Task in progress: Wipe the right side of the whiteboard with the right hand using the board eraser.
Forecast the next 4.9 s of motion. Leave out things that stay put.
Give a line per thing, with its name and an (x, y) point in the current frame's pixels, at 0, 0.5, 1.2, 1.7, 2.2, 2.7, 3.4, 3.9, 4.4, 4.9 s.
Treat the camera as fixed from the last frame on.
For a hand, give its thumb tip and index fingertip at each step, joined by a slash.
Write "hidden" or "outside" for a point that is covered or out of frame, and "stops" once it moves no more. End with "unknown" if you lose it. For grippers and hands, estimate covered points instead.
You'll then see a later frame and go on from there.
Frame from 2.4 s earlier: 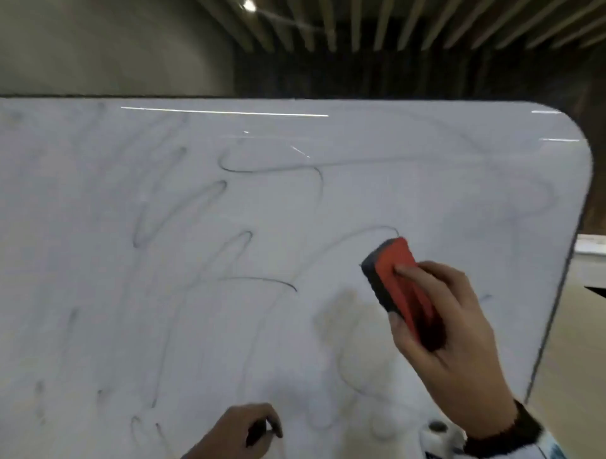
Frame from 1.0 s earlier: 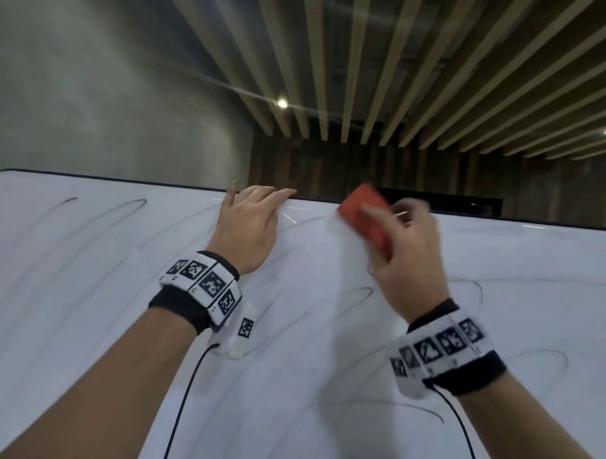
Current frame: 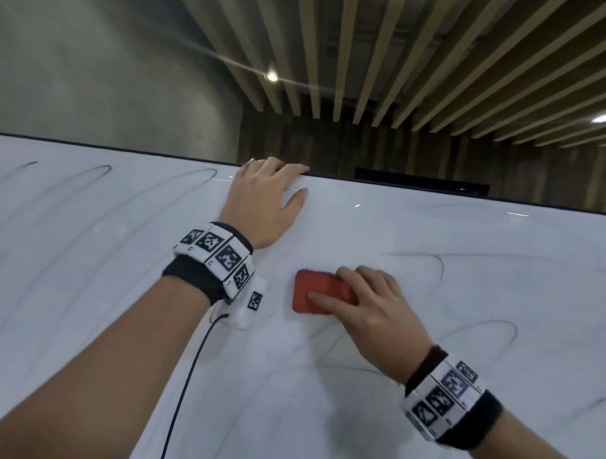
red board eraser: (325, 292) (341, 293) (388, 265) (388, 318) (466, 282) (475, 278) (557, 257) (569, 271) (583, 288) (533, 296)
left hand: (303, 189)/(303, 171) (303, 197)/(300, 171) (305, 199)/(300, 172) (350, 204)/(342, 165) (407, 230)/(404, 193) (408, 229)/(404, 191) (421, 230)/(415, 190) (466, 250)/(465, 211) (467, 249)/(466, 210) (442, 257)/(446, 219)
right hand: (347, 302)/(321, 284) (355, 303)/(334, 288) (390, 285)/(383, 257) (402, 336)/(386, 309) (469, 304)/(468, 272) (482, 298)/(473, 268) (539, 272)/(566, 238) (555, 287)/(584, 258) (564, 308)/(595, 281) (524, 319)/(543, 287)

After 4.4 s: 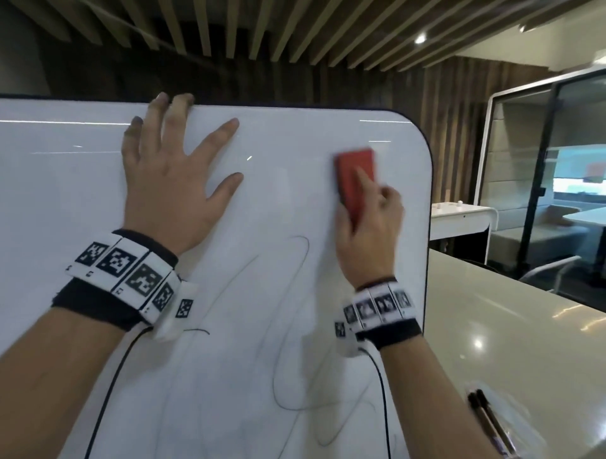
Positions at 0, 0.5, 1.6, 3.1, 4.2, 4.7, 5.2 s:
red board eraser: (356, 185) (313, 204) (305, 253) (396, 339) (283, 322) (253, 340) (234, 298)
left hand: (234, 169)/(224, 121) (210, 184)/(199, 135) (163, 235)/(149, 189) (178, 239)/(152, 192) (176, 253)/(157, 206) (175, 255)/(155, 208) (139, 256)/(129, 212)
right hand: (344, 209)/(364, 177) (310, 228)/(321, 193) (293, 270)/(306, 240) (380, 334)/(410, 332) (271, 339)/(286, 308) (244, 363)/(255, 330) (220, 316)/(236, 283)

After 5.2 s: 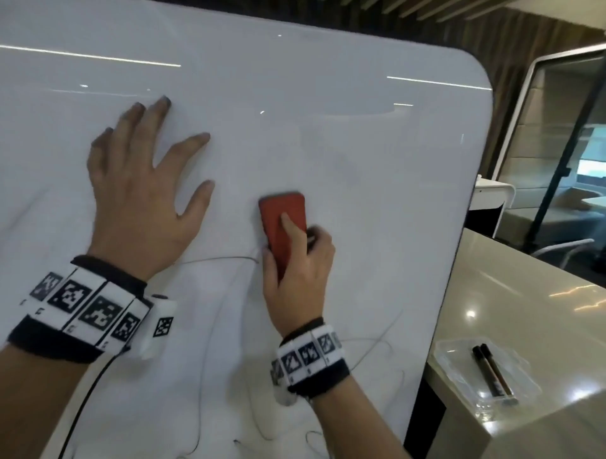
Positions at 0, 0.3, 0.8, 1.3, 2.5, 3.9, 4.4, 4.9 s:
red board eraser: (284, 232) (285, 320) (243, 333) (259, 305) (194, 185) outside outside (69, 169)
left hand: (205, 178)/(195, 132) (167, 176)/(152, 119) (170, 175)/(154, 121) (171, 173)/(155, 121) outside outside outside outside
right hand: (269, 247)/(287, 217) (283, 343)/(278, 314) (263, 338)/(235, 336) (275, 319)/(254, 305) (199, 213)/(182, 180) (24, 67)/outside (29, 29)/outside (86, 193)/(59, 156)

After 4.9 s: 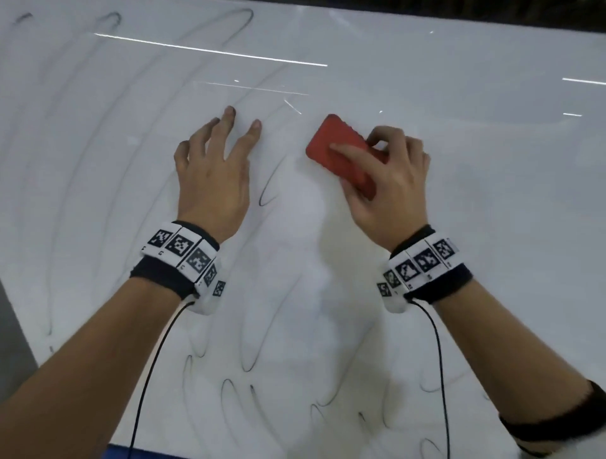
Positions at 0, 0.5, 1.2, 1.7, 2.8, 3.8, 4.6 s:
red board eraser: (345, 155) (331, 205) (306, 368) (305, 374) (380, 358) (421, 354) (530, 347)
left hand: (238, 161)/(251, 123) (231, 173)/(250, 123) (279, 208)/(249, 146) (283, 231)/(276, 194) (353, 274)/(364, 245) (408, 292)/(416, 257) (458, 296)/(456, 259)
right hand: (348, 175)/(342, 145) (335, 224)/(328, 200) (331, 382)/(303, 374) (327, 384)/(301, 378) (388, 372)/(384, 358) (425, 369)/(427, 352) (505, 349)/(540, 345)

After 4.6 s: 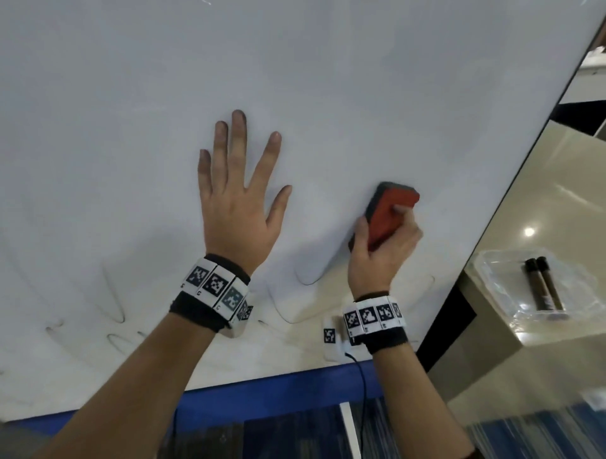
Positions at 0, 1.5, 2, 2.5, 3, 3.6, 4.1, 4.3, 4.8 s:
red board eraser: (386, 216) (367, 258) (357, 275) (380, 293) (418, 312) (413, 302) (350, 304) (246, 281) (225, 298)
left hand: (284, 182)/(268, 136) (284, 184)/(269, 138) (281, 184)/(267, 140) (281, 187)/(265, 141) (340, 251)/(357, 217) (341, 250)/(358, 217) (224, 237)/(203, 203) (208, 241)/(182, 206) (209, 241)/(186, 206)
right hand: (364, 224)/(395, 210) (349, 262)/(376, 251) (339, 279)/(365, 267) (368, 289)/(394, 285) (420, 301)/(437, 311) (412, 294)/(430, 305) (341, 297)/(369, 299) (237, 296)/(245, 281) (222, 310)/(225, 298)

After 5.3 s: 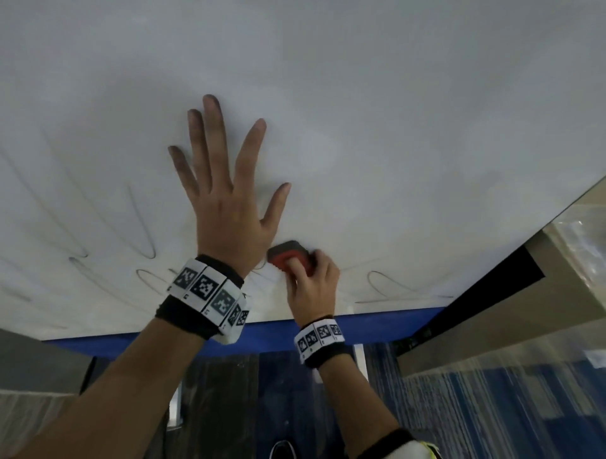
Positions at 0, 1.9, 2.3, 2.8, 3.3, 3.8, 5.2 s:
red board eraser: (292, 258) hidden hidden (402, 309) (388, 309) (379, 303) (346, 289)

